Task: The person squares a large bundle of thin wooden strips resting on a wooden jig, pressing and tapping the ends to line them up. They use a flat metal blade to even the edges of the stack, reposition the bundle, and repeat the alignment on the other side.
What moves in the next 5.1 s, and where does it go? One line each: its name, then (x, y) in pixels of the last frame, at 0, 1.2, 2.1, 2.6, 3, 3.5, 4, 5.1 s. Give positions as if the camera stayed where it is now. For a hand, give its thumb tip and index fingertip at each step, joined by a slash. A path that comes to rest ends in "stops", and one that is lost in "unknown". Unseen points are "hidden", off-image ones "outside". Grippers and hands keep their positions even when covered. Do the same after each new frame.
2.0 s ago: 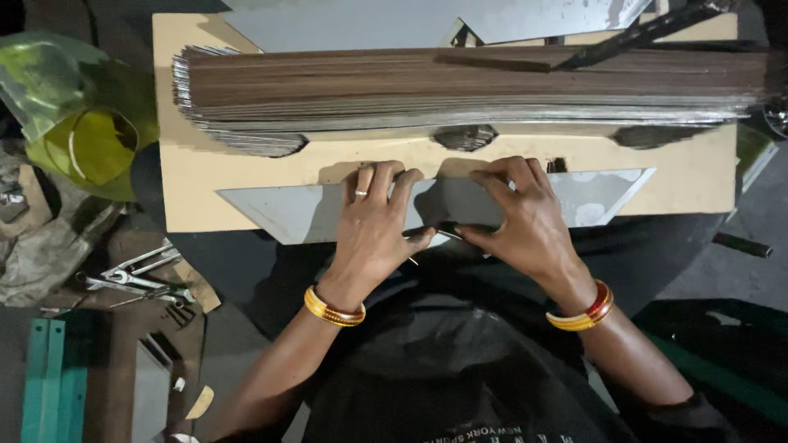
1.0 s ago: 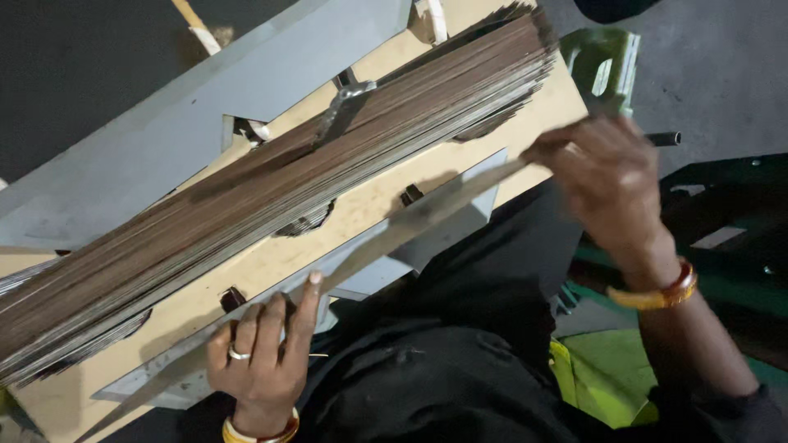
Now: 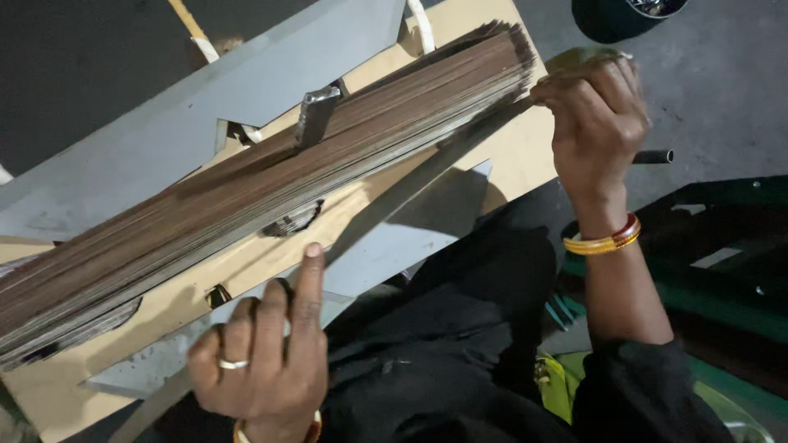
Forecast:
thin grey notched metal sheet: (330, 255) (320, 210) (336, 220) (334, 199) (318, 193) (313, 198) hidden hidden
left hand: (289, 278)/(299, 242) (291, 233)/(299, 205) (310, 245)/(304, 218) (307, 231)/(310, 209) (297, 214)/(300, 183) (256, 228)/(251, 226) (245, 235)/(241, 224) (156, 284)/(151, 294)
right hand: (544, 84)/(539, 91) (545, 72)/(547, 70) (517, 128)/(522, 105) (522, 129)/(524, 103) (560, 94)/(588, 71) (545, 85)/(542, 80) (546, 96)/(537, 83) (524, 116)/(521, 124)

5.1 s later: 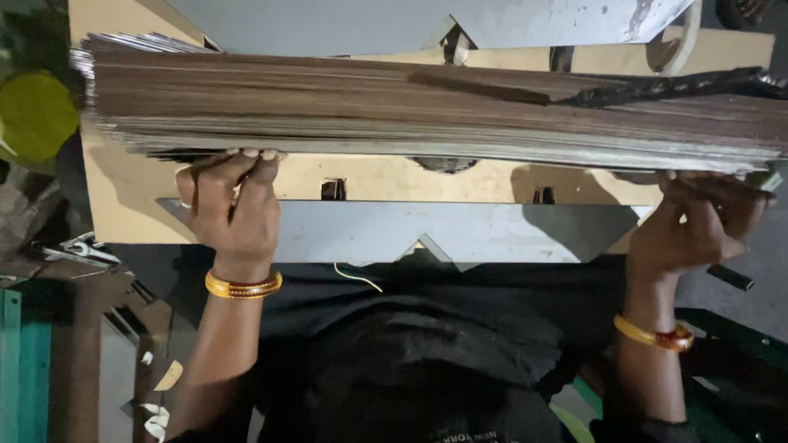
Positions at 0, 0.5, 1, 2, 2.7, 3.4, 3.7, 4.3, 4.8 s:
thin grey notched metal sheet: (422, 221) (422, 221) (414, 215) (406, 210) (422, 221) (402, 216) (407, 206) (400, 164) (416, 161)
left hand: (273, 152)/(271, 161) (408, 264)/(392, 188) (399, 252)/(393, 192) (315, 176)/(308, 128) (407, 264)/(393, 179) (291, 214)/(300, 192) (140, 171)/(128, 174) (70, 131)/(76, 135) (76, 133)/(79, 139)
right hand: (678, 185)/(670, 191) (456, 247)/(476, 196) (437, 246)/(464, 193) (588, 181)/(611, 144) (458, 238)/(479, 186) (494, 228)/(502, 219) (502, 214)/(502, 210) (469, 180)/(479, 169) (473, 164)/(472, 153)

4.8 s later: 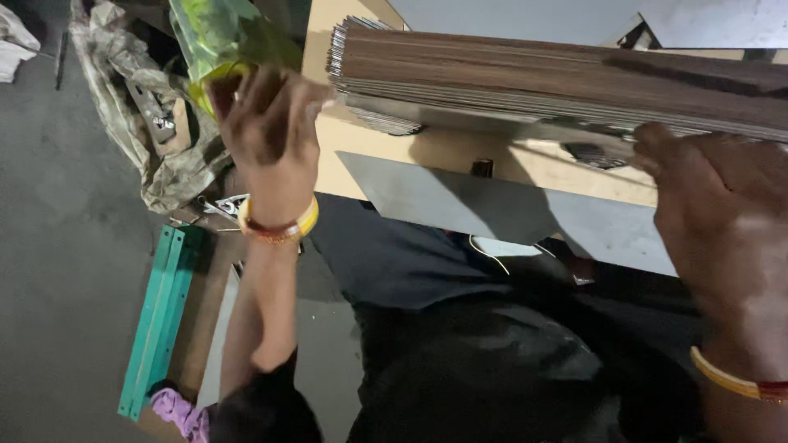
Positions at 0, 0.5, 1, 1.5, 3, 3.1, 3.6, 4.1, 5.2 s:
thin grey notched metal sheet: (603, 143) (594, 148) (569, 162) (555, 156) (555, 147) (557, 146) (596, 140) hidden hidden
left hand: (314, 94)/(314, 99) (308, 95)/(323, 87) (343, 112)/(332, 110) (346, 120)/(341, 125) (368, 133)/(355, 138) (364, 129)/(355, 137) (590, 149)/(582, 141) (574, 141)/(581, 140) (553, 153)/(569, 130)
right hand: (652, 158)/(654, 146) (640, 160)/(634, 160) (650, 199)/(650, 195) (634, 191)/(639, 190) (688, 159)/(702, 177) (686, 159)/(697, 174) outside outside outside

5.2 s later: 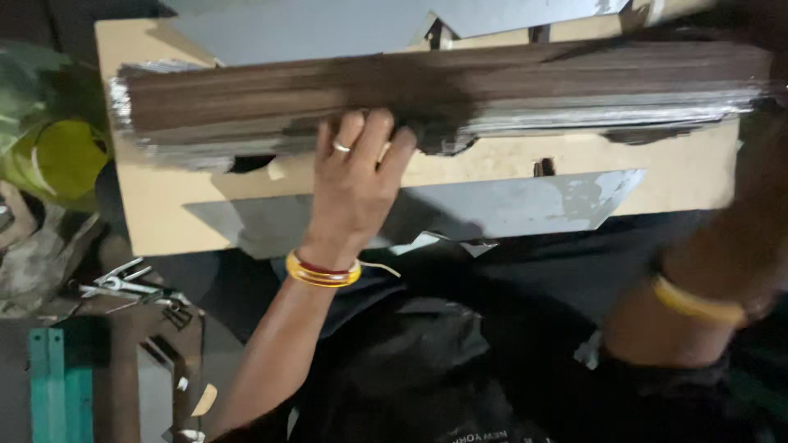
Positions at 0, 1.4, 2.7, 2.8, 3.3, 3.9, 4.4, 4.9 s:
thin grey notched metal sheet: (425, 210) (425, 210) (429, 202) (428, 203) (411, 205) (432, 190) (452, 137) (463, 172)
flat metal blade with black taped handle: (640, 34) (569, 34) stops
left hand: (399, 151)/(402, 128) (256, 162)/(257, 166) (413, 239)/(401, 170) (417, 238)/(403, 170) (396, 238)/(389, 197) (402, 194)/(429, 170) (440, 170)/(458, 138) (438, 187)/(472, 159)
right hand: (714, 58)/(772, 14) (588, 132)/(588, 148) (449, 240)/(459, 174) (446, 239)/(459, 176) (443, 238)/(460, 195) (715, 143)/(712, 149) (736, 121)/(744, 119) (745, 121)/(747, 127)

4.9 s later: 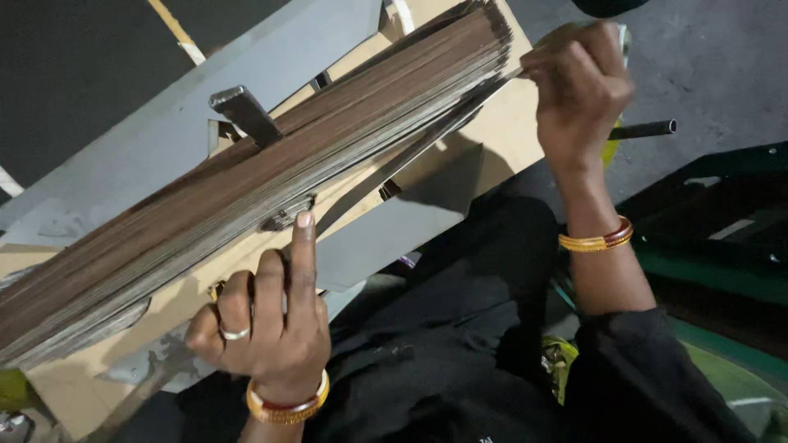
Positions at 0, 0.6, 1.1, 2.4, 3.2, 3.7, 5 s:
thin grey notched metal sheet: (323, 224) (307, 199) (311, 213) (324, 210) (331, 206) (328, 208) (284, 198)
left hand: (276, 263)/(289, 226) (280, 226)/(270, 201) (291, 253)/(272, 222) (306, 246)/(288, 212) (313, 236)/(296, 204) (310, 236)/(295, 206) (269, 213)/(263, 213)
right hand: (533, 60)/(532, 66) (521, 55)/(554, 32) (491, 99)/(502, 86) (494, 97)/(505, 78) (505, 87)/(508, 78) (510, 75)/(512, 79) (542, 40)/(544, 52)

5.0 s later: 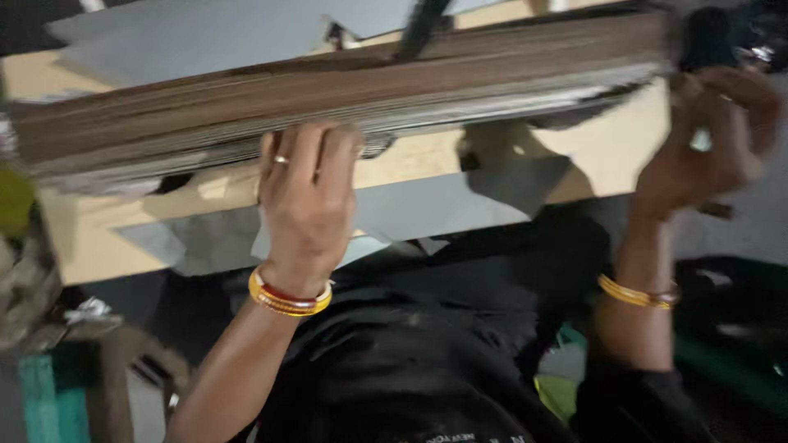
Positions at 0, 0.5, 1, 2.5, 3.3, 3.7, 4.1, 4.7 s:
flat metal blade with black taped handle: (422, 25) (422, 25) (422, 25) (496, 12) (438, 24) stops
left hand: (354, 142)/(353, 139) (322, 141)/(322, 132) (330, 134)/(323, 118) (335, 144)/(333, 140) (209, 154)/(186, 157) (199, 162)/(189, 173) (205, 162)/(191, 179) (206, 195)/(199, 191)
right hand: (683, 77)/(681, 89) (657, 95)/(657, 89) (615, 81)/(620, 65) outside (537, 132)/(482, 110) (518, 126)/(463, 124) (523, 141)/(468, 129) (515, 160)/(474, 103)

